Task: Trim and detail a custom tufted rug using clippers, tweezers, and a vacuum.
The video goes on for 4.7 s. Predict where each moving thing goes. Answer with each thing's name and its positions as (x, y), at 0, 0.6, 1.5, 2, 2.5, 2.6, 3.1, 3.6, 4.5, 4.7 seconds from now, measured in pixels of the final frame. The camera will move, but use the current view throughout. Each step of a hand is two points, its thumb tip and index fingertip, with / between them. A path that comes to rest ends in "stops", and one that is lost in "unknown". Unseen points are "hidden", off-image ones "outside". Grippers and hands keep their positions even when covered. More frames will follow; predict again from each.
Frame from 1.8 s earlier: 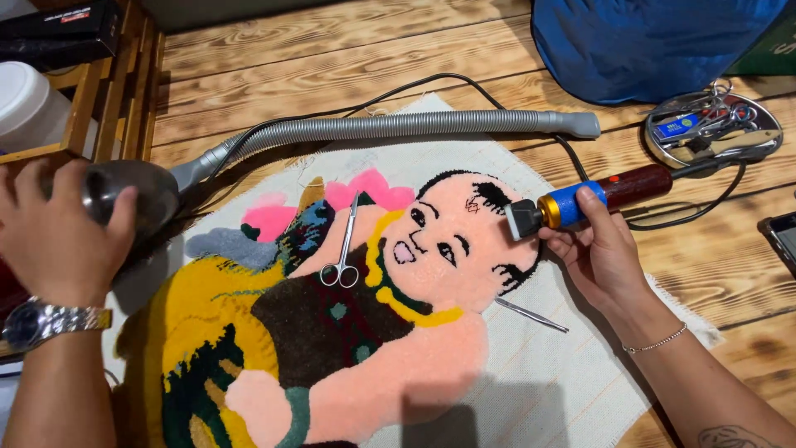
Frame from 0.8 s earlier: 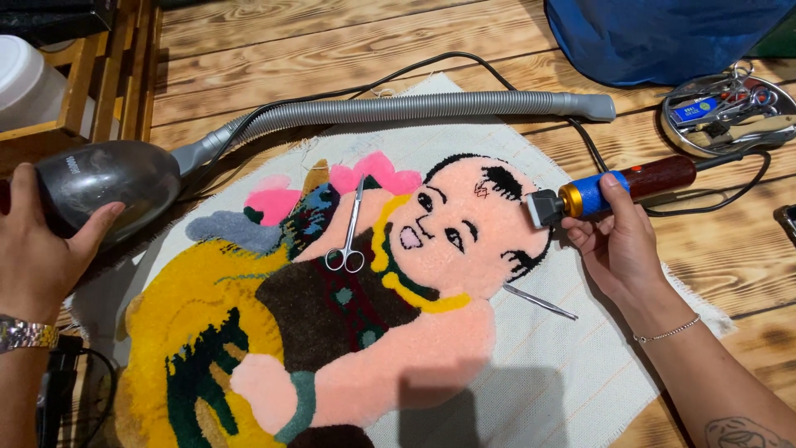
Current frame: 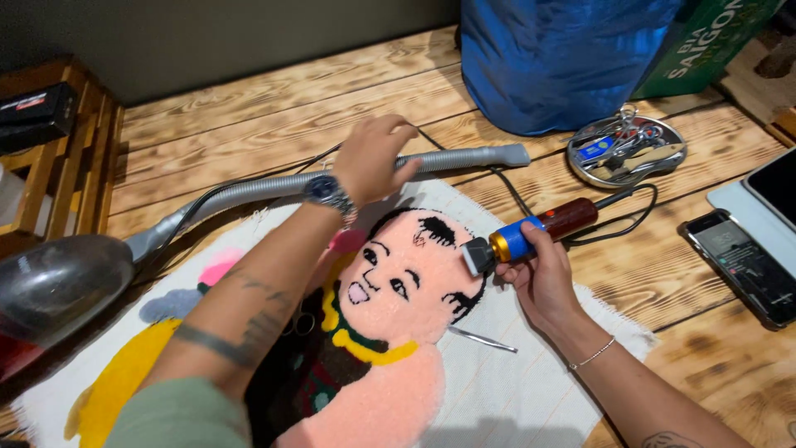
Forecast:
red electric clippers with blue grip: (532, 233) (532, 229) (534, 226) (516, 226) (517, 233) (513, 232) (513, 249) (498, 271) (471, 286) (468, 288)
handheld vacuum with gray ribbed hose: (255, 190) (283, 155) (221, 169) stops
left hand: (419, 162)/(413, 133) (427, 169)/(462, 145) (353, 244)/(352, 215) (355, 260)/(354, 229) stops
right hand: (529, 226)/(514, 236) (529, 220)/(513, 232) (533, 219)/(515, 225) (484, 242)/(502, 216) (484, 247)/(499, 240) (479, 245)/(493, 228) (474, 264)/(496, 244) (460, 277)/(497, 245) (433, 290)/(459, 253) (432, 292)/(457, 257)

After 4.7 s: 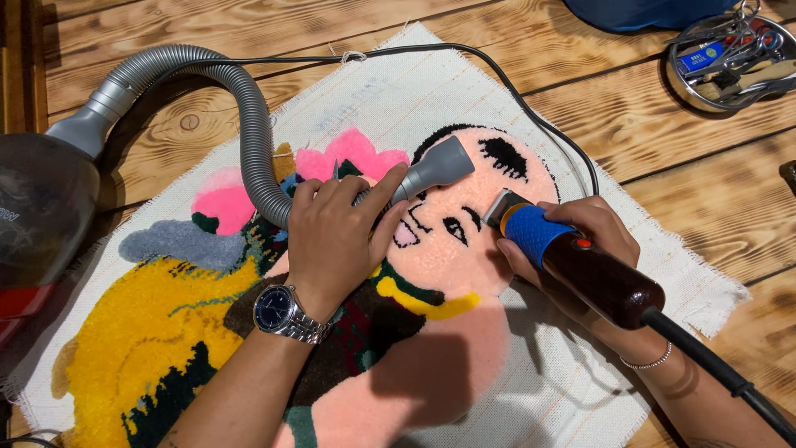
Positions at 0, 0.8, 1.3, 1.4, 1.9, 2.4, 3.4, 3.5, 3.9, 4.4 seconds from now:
red electric clippers with blue grip: (560, 249) (555, 241) (564, 235) (564, 233) (576, 215) (563, 211) (563, 201) (560, 198) (592, 182) (593, 168)
right hand: (503, 250)/(551, 211) (498, 245)/(543, 201) (510, 243)/(550, 200) (512, 240)/(550, 193) (522, 222)/(564, 181) (510, 223)/(548, 179) (509, 213)/(544, 171) (506, 213)/(541, 169) (542, 186)/(572, 159) (554, 174)/(564, 158)

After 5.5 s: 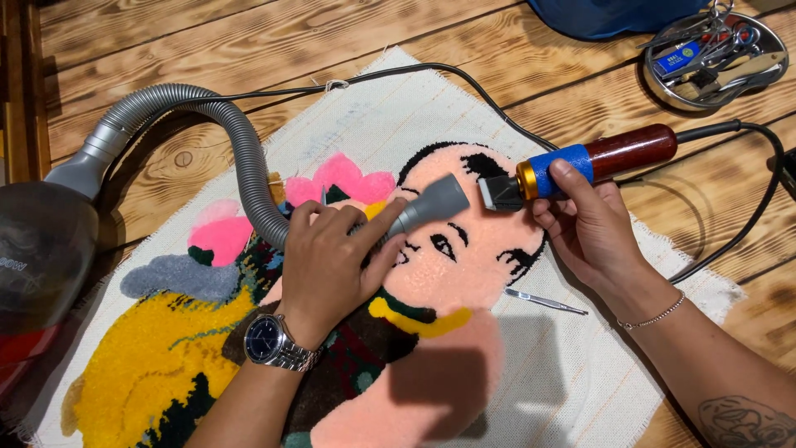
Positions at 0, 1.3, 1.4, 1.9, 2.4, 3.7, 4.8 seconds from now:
red electric clippers with blue grip: (580, 167) (585, 172) (585, 171) (582, 172) (581, 173) (577, 176) (595, 171)
left hand: (401, 237)/(402, 198) (403, 240)/(406, 202) (403, 240)/(408, 201) (403, 240)/(408, 202) (402, 241)/(407, 202) (402, 244)/(407, 205) (411, 265)/(420, 228)
right hand: (562, 166)/(555, 174) (556, 176)/(559, 186) (556, 176)/(557, 182) (553, 176)/(557, 179) (553, 176)/(555, 182) (550, 180)/(554, 184) (578, 166)/(572, 182)

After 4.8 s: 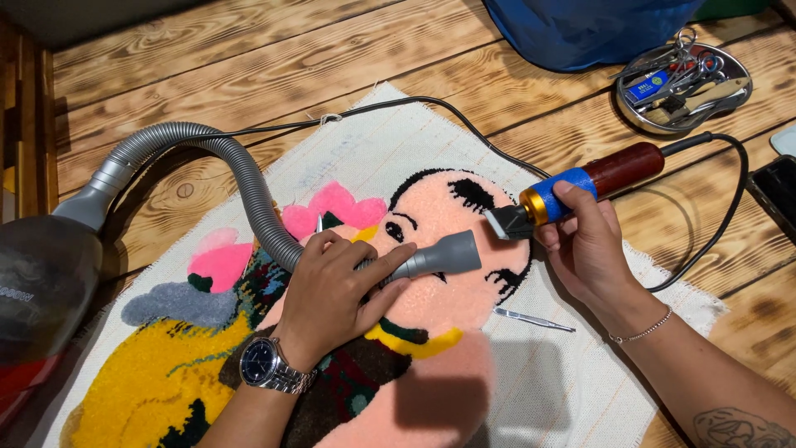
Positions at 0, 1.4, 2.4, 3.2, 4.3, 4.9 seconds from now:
red electric clippers with blue grip: (580, 188) (580, 183) (543, 189) (525, 208) (571, 180) (577, 265)
left hand: (405, 281)/(413, 245) (381, 259)/(379, 228) (369, 242)/(358, 216) (369, 241)/(356, 217) (383, 263)/(374, 234) (386, 264)/(377, 234)
right hand: (563, 184)/(558, 199) (542, 189)/(550, 197) (497, 211)/(524, 174) (475, 237)/(507, 190) (526, 197)/(547, 175) (532, 279)/(569, 240)

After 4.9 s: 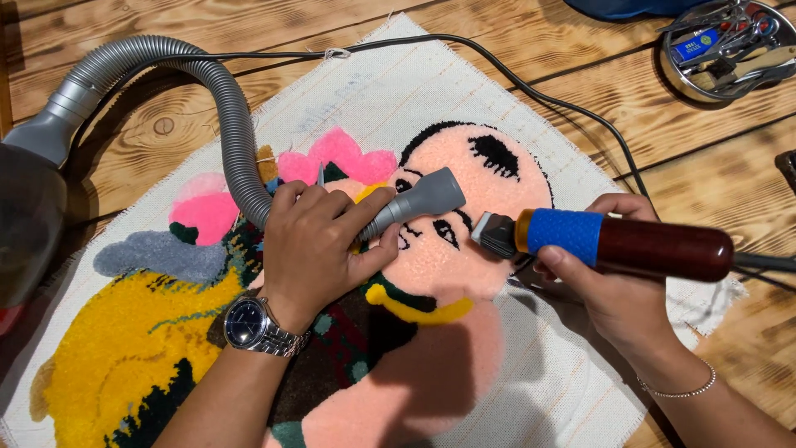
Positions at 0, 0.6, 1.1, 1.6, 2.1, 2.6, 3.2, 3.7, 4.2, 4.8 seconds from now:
red electric clippers with blue grip: (599, 241) (577, 264) (643, 179) (596, 46) (504, 69) (457, 106) (455, 103) (451, 104) stops
handheld vacuum with gray ribbed hose: (187, 56) (189, 55) (186, 55) (175, 65) (154, 72) (153, 75) (173, 77) (167, 81) stops
left hand: (395, 229)/(388, 194) (396, 226)/(392, 194) (385, 208)/(376, 175) (382, 216)/(368, 182) (356, 242)/(342, 205) (354, 286)/(337, 251) stops
right hand: (549, 253)/(593, 214) (538, 273)/(564, 232) (634, 180)/(612, 159) (616, 42)/(558, 46) (482, 100)/(470, 99) (447, 122)/(438, 120) (432, 128)/(435, 118) (431, 138)/(435, 120) (432, 146)/(435, 126) (431, 146)/(435, 129)

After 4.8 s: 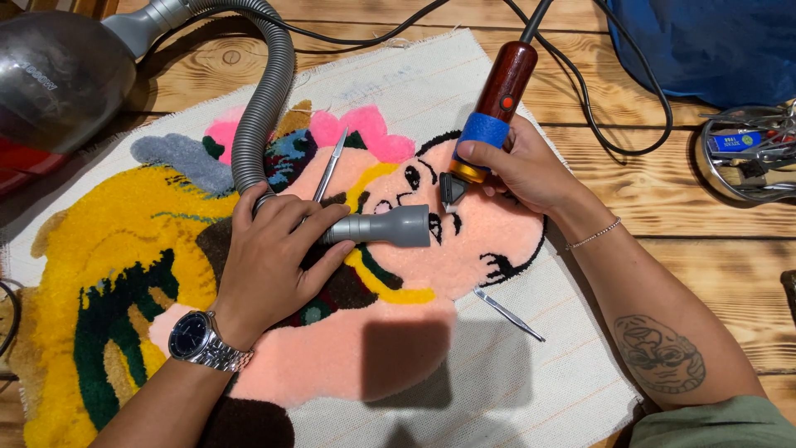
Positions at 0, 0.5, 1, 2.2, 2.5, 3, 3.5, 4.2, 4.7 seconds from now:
red electric clippers with blue grip: (491, 121) (486, 127) (488, 127) (497, 122) (507, 114) stops
right hand: (462, 147)/(472, 136) (459, 156)/(468, 146) (460, 155)/(472, 142) (473, 145)/(478, 140) (486, 130)/(486, 130) (488, 128)/(484, 133) (482, 131)/(485, 128) stops

